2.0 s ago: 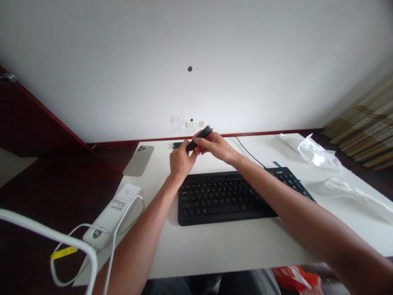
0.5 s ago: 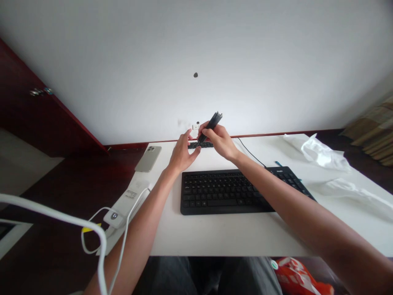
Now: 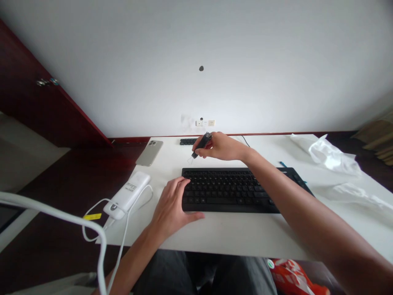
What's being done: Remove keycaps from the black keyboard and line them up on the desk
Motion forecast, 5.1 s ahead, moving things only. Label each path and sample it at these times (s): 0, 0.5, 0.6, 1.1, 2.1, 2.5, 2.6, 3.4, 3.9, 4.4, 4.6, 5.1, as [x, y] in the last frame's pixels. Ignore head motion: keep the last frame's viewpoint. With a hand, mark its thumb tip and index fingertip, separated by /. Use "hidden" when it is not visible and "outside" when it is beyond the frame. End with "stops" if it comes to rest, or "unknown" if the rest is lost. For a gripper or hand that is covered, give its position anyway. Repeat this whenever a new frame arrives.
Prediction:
black keycap puller: [201, 145] [199, 161] [198, 162] [199, 166] [193, 169] [190, 166] [189, 166] [191, 166] [201, 157] [209, 152] stops
left hand: [202, 211]/[191, 181] [202, 212]/[191, 185] [202, 212]/[191, 185] [202, 212]/[188, 181] [197, 198]/[193, 179] [194, 196]/[192, 182] [194, 196]/[191, 180] [192, 191]/[191, 173] [192, 190]/[192, 173] [188, 188]/[189, 182] stops
right hand: [198, 154]/[196, 154] [197, 175]/[195, 174] [197, 176]/[194, 175] [196, 181]/[193, 180] [186, 183]/[189, 189] [183, 179]/[190, 188] [183, 178]/[191, 186] [184, 176]/[194, 182] [189, 167]/[197, 176] [194, 157]/[200, 167] stops

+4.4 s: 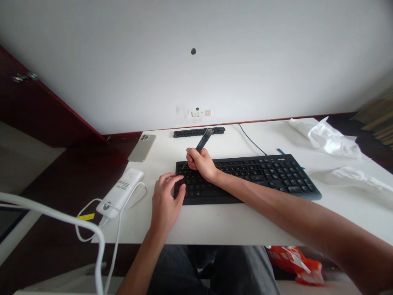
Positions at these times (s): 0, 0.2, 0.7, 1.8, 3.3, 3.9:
black keycap: hidden hidden [186, 180] [188, 180] [173, 154] [178, 139]
left hand: [182, 183]/[183, 176] [184, 182]/[184, 178] [184, 182]/[185, 179] [184, 182]/[186, 181] [176, 154]/[175, 152] [181, 138]/[180, 136]

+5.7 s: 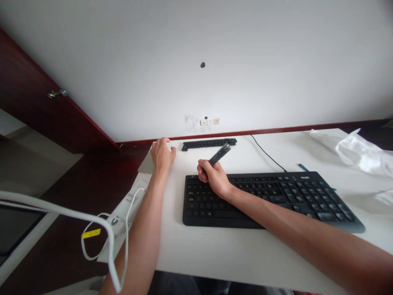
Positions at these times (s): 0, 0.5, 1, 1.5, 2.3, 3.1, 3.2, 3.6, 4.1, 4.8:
black keycap puller: [216, 157] [215, 158] [215, 159] [214, 163] [218, 155] [203, 169] [203, 169] [204, 173] [201, 181] [198, 181]
left hand: [172, 148]/[171, 142] [163, 152]/[164, 149] [161, 150]/[164, 149] [164, 152]/[164, 148] [213, 222]/[200, 191] [217, 230]/[202, 197] [217, 230]/[202, 197] [216, 229]/[199, 193] [215, 229]/[197, 189] [208, 225]/[199, 199]
right hand: [199, 160]/[201, 173] [199, 161]/[202, 173] [198, 161]/[202, 174] [198, 166]/[199, 180] [200, 153]/[204, 159] [192, 176]/[200, 188] [193, 177]/[201, 189] [193, 182]/[202, 193] [188, 189]/[199, 198] [185, 192]/[201, 199]

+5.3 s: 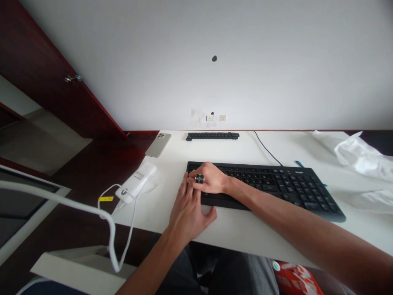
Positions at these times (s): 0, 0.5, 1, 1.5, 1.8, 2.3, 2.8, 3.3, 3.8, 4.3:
black keycap puller: [198, 178] [197, 189] [201, 185] [202, 185] [204, 175] [222, 145] [225, 145] [222, 145] [220, 145] [219, 146]
black keycap: hidden hidden hidden hidden hidden hidden [193, 180] [197, 144] stops
left hand: [208, 205]/[201, 180] [215, 204]/[201, 181] [216, 205]/[201, 180] [217, 206]/[200, 177] [218, 205]/[201, 174] [205, 195]/[198, 173] [197, 178]/[197, 177] [196, 143]/[195, 144] [191, 142]/[193, 143] [193, 147]/[197, 146]
right hand: [190, 182]/[200, 186] [188, 184]/[194, 187] [191, 182]/[198, 186] [192, 179]/[200, 184] [192, 172]/[202, 177] [208, 145]/[211, 158] [210, 144]/[214, 157] [208, 146]/[212, 159] [206, 148]/[211, 159] [205, 149]/[210, 159]

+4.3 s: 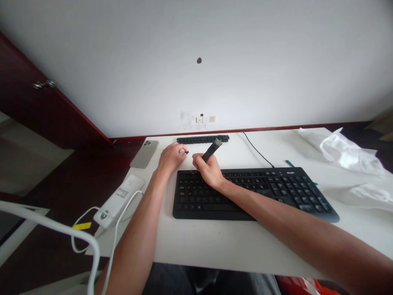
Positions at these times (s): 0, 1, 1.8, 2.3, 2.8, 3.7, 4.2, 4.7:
black keycap puller: [209, 152] [209, 152] [209, 152] [210, 152] [212, 152] [200, 154] [197, 160] [194, 166]
black keycap: [186, 152] [181, 146] stops
left hand: [183, 154]/[188, 152] [179, 149]/[183, 145] [177, 150]/[180, 148] [177, 145]/[179, 143] [196, 177]/[191, 176] [211, 219]/[198, 190] [211, 218]/[199, 190] [210, 217]/[194, 189]
right hand: [194, 157]/[201, 168] [193, 156]/[200, 168] [193, 156]/[200, 169] [195, 154]/[195, 169] [198, 152]/[194, 162] [188, 161]/[193, 173] [187, 173]/[192, 181] [189, 175]/[196, 181]

